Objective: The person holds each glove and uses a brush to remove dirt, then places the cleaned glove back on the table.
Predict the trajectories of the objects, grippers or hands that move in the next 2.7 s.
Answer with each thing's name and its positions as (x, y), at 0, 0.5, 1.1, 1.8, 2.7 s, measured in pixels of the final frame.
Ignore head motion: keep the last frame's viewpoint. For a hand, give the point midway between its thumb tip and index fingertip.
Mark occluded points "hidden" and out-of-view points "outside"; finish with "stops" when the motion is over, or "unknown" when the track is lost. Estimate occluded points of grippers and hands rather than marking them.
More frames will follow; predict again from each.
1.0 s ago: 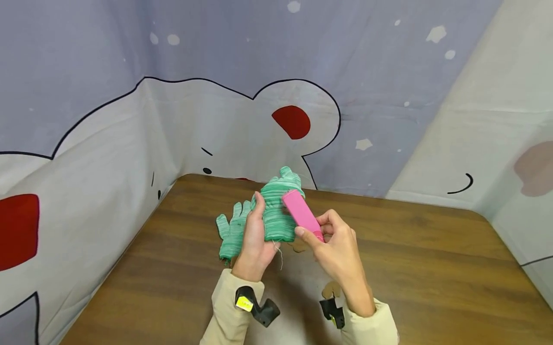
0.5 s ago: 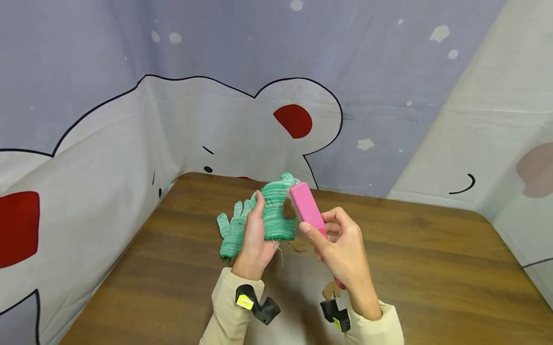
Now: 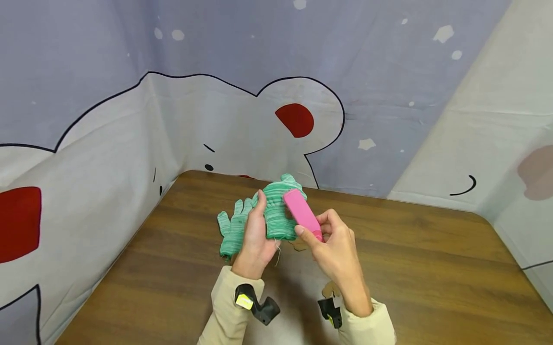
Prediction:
green knit glove: (279, 208) (278, 209) (273, 213) (212, 208) hidden
pink cleaning brush: (307, 219) (312, 221) (329, 226) (415, 246) hidden
left hand: (271, 189) (268, 191) (263, 193) (219, 208) unknown
right hand: (304, 226) (311, 230) (329, 234) (413, 248) unknown

